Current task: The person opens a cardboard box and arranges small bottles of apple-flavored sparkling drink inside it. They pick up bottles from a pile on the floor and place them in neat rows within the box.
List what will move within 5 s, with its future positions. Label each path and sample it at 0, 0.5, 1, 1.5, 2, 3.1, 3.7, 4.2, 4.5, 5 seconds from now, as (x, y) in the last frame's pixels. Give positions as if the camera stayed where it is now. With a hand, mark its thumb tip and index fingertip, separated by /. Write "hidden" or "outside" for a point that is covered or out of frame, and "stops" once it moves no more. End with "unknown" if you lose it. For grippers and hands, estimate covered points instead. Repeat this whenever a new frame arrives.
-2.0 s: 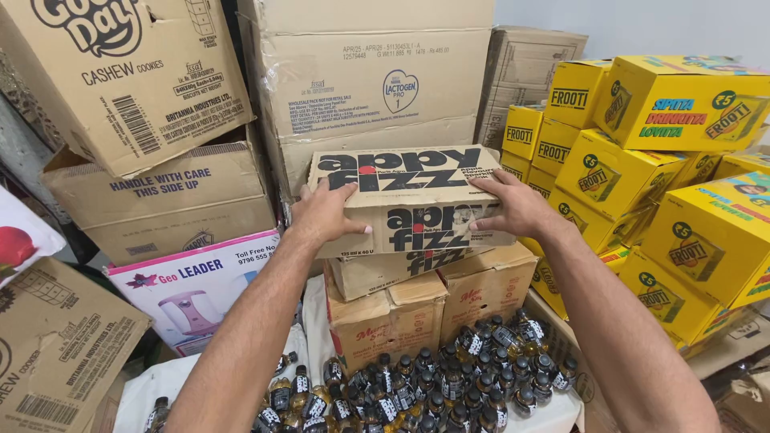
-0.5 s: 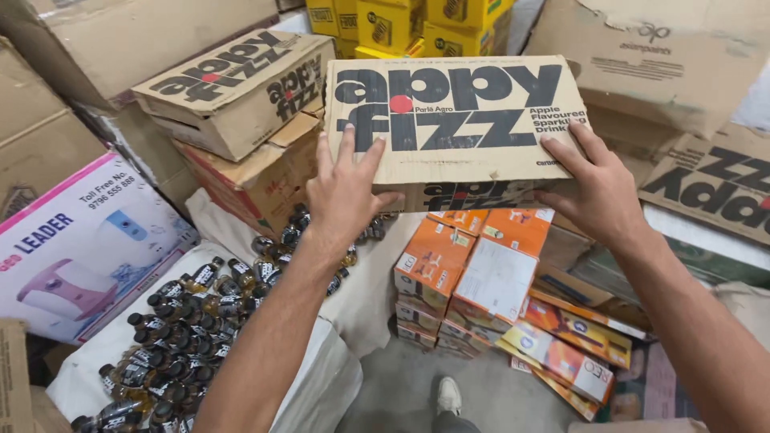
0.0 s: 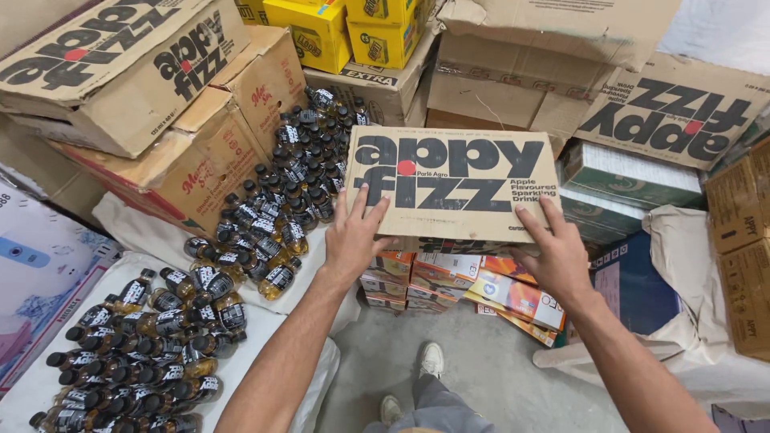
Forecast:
Appy Fizz cardboard box: (452, 186) (440, 212) (442, 216) (442, 210) (440, 195) (448, 186) (449, 181) (447, 181) stops
left hand: (396, 240)/(385, 198) (385, 254)/(388, 224) (387, 248)/(389, 219) (374, 228)/(377, 205) (370, 120)/(377, 112) (392, 93)/(388, 90) (388, 110)/(378, 96) (413, 191)/(414, 170) (394, 258)/(409, 217) (383, 241)/(393, 224)
right hand: (515, 253)/(519, 207) (491, 267)/(491, 232) (485, 272)/(486, 244) (491, 259)/(489, 235) (533, 165)/(532, 144) (532, 122)/(536, 116) (537, 123)/(551, 105) (496, 183)/(516, 168) (462, 268)/(477, 230) (474, 264)/(475, 237)

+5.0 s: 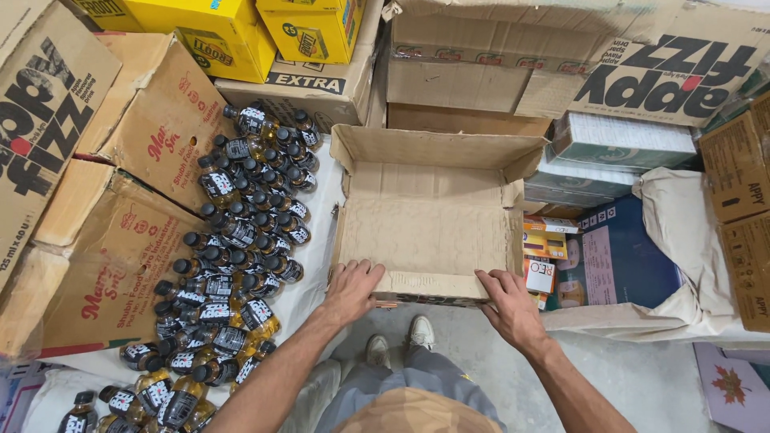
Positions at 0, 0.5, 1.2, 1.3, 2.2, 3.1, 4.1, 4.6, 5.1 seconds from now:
small black-capped drink bottle: (285, 269) (285, 269) (285, 269) (285, 269) (285, 269) (285, 269) (286, 265) (372, 216) (363, 201)
left hand: (370, 298)/(379, 276) (370, 297)/(384, 270) (405, 301)/(400, 290) (412, 321)/(400, 320) (389, 325)/(386, 326) (357, 271)/(359, 253) (299, 295)/(273, 270) (362, 219)/(376, 208) (342, 203)/(357, 211)
right hand: (480, 306)/(477, 274) (479, 308)/(477, 277) (421, 338)/(412, 333) (415, 338)/(412, 336) (392, 337)/(391, 334) (383, 264)/(370, 252) (279, 274)/(270, 256) (372, 221)/(368, 206) (362, 202)/(360, 191)

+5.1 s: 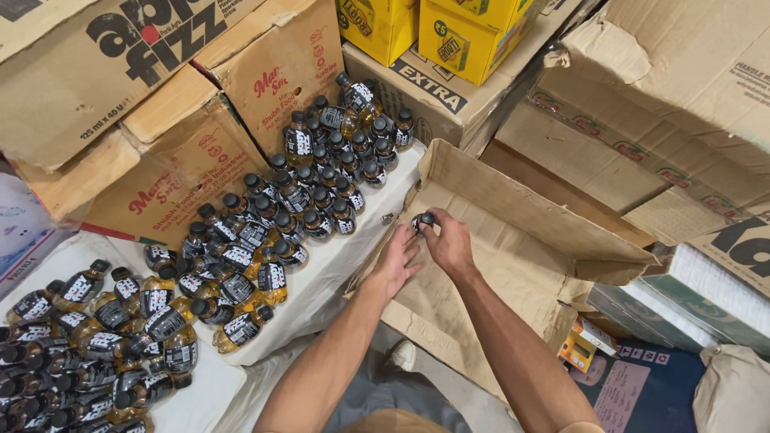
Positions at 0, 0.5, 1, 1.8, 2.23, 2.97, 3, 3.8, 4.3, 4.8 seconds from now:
small black-capped drink bottle: (422, 224) (410, 213) (411, 214) (406, 208) (410, 213) stops
small black-capped drink bottle: (343, 216) (343, 216) (343, 216) (343, 216) (344, 215) (425, 223) (432, 222) (432, 230) (432, 230) (431, 222)
left hand: (403, 220)/(412, 230) (412, 230)/(402, 219) (412, 232)/(403, 218) (399, 238)/(403, 224) (349, 246)/(354, 238) (394, 229)/(397, 207) (396, 226)/(399, 205) (418, 217)/(420, 195) (416, 212)/(420, 193) (396, 223)/(403, 204)
right hand: (421, 225)/(424, 212) (410, 212)/(413, 201) (412, 214)/(413, 197) (412, 209)/(411, 200) (337, 220)/(343, 192) (426, 223)/(431, 206) (434, 222)/(438, 206) (431, 227)/(438, 214) (435, 228)/(440, 207) (416, 210)/(417, 191)

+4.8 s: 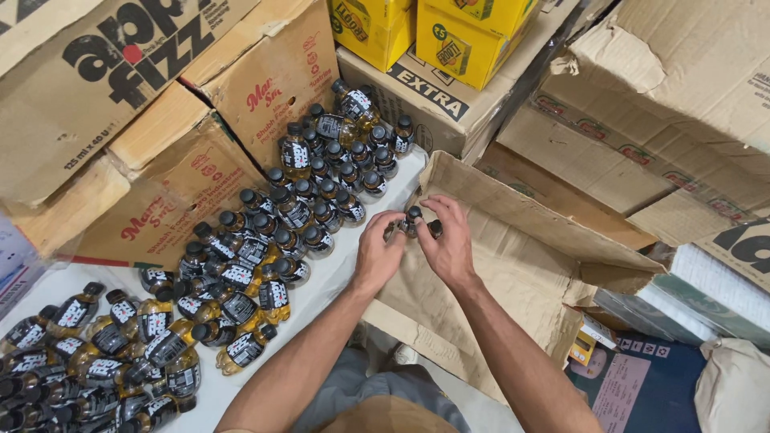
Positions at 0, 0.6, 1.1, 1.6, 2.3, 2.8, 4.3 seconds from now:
small black-capped drink bottle: hidden (293, 200) (268, 198) (397, 223) (467, 265) (456, 249) (454, 245)
left hand: (399, 234)/(405, 214) (274, 225)/(259, 209) (247, 209)/(243, 186) (400, 247)/(395, 199) (455, 278)/(468, 252) (454, 285)/(454, 247) (435, 270)/(441, 249)
right hand: (419, 221)/(420, 202) (292, 213)/(293, 183) (264, 201)/(258, 177) (404, 225)/(410, 198) (467, 271)/(472, 253) (454, 251)/(460, 235) (466, 248)/(467, 226)

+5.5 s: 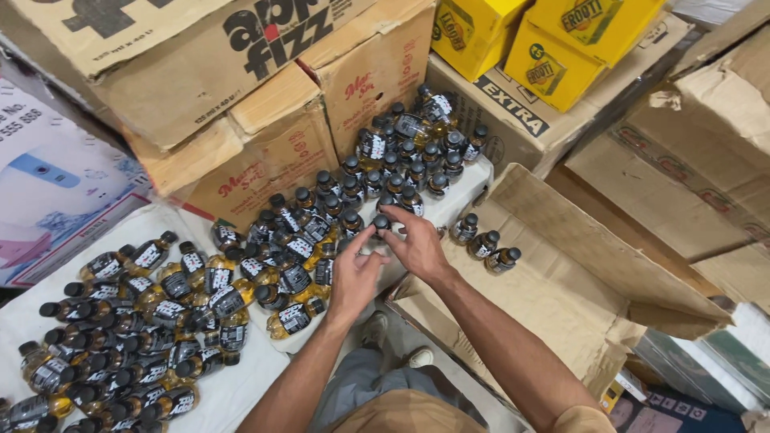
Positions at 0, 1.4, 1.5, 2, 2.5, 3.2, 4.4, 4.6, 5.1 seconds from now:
small black-capped drink bottle: (380, 231) (524, 282) stops
small black-capped drink bottle: (390, 210) (390, 210) (390, 210) (390, 210) (390, 210) (390, 210) (394, 225) (403, 231) (521, 270)
left hand: (379, 262)/(375, 230) (528, 250)/(542, 275) (526, 249)/(540, 273) (526, 248)/(537, 271) (512, 260)/(522, 256) (420, 251)/(423, 232) (395, 248)/(386, 217) (399, 249)/(401, 221) (512, 290)/(527, 256)
right hand: (383, 232)/(382, 206) (536, 289)/(542, 272) (534, 285)/(541, 270) (534, 283)/(542, 263) (547, 265)/(552, 245) (440, 238)/(439, 217) (393, 227)/(391, 204) (404, 233)/(404, 210) (527, 274)/(539, 257)

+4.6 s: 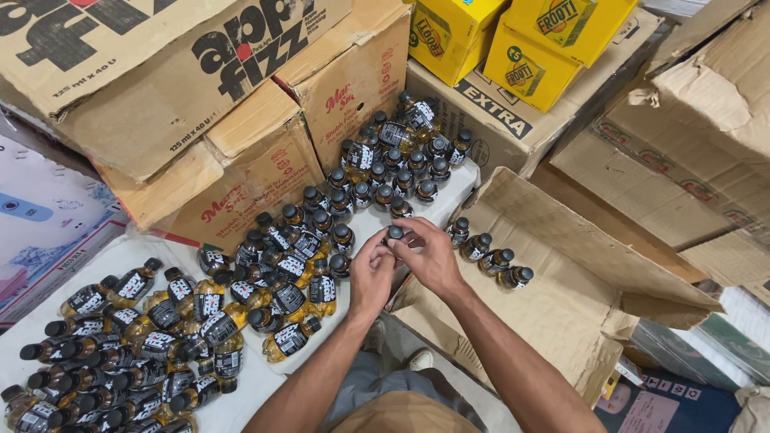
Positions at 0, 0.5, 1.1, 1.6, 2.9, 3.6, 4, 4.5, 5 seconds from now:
small black-capped drink bottle: (393, 238) (513, 270) (552, 307) (538, 296) stops
small black-capped drink bottle: (342, 267) (342, 267) (342, 267) (342, 267) (342, 267) (339, 266) (344, 267) (432, 269) (557, 326)
left hand: (391, 258)/(390, 229) (506, 293)/(518, 258) (557, 342)/(559, 300) (552, 334)/(544, 289) (467, 290)/(469, 261) (340, 310)/(314, 275) (349, 305)/(334, 271) (428, 295)/(431, 266) (559, 356)/(563, 325)
right hand: (394, 243)/(393, 220) (520, 276)/(531, 257) (562, 315)/(570, 297) (549, 303)/(553, 284) (491, 269)/(490, 248) (345, 279)/(338, 254) (347, 280)/(341, 258) (438, 284)/(440, 262) (565, 338)/(572, 323)

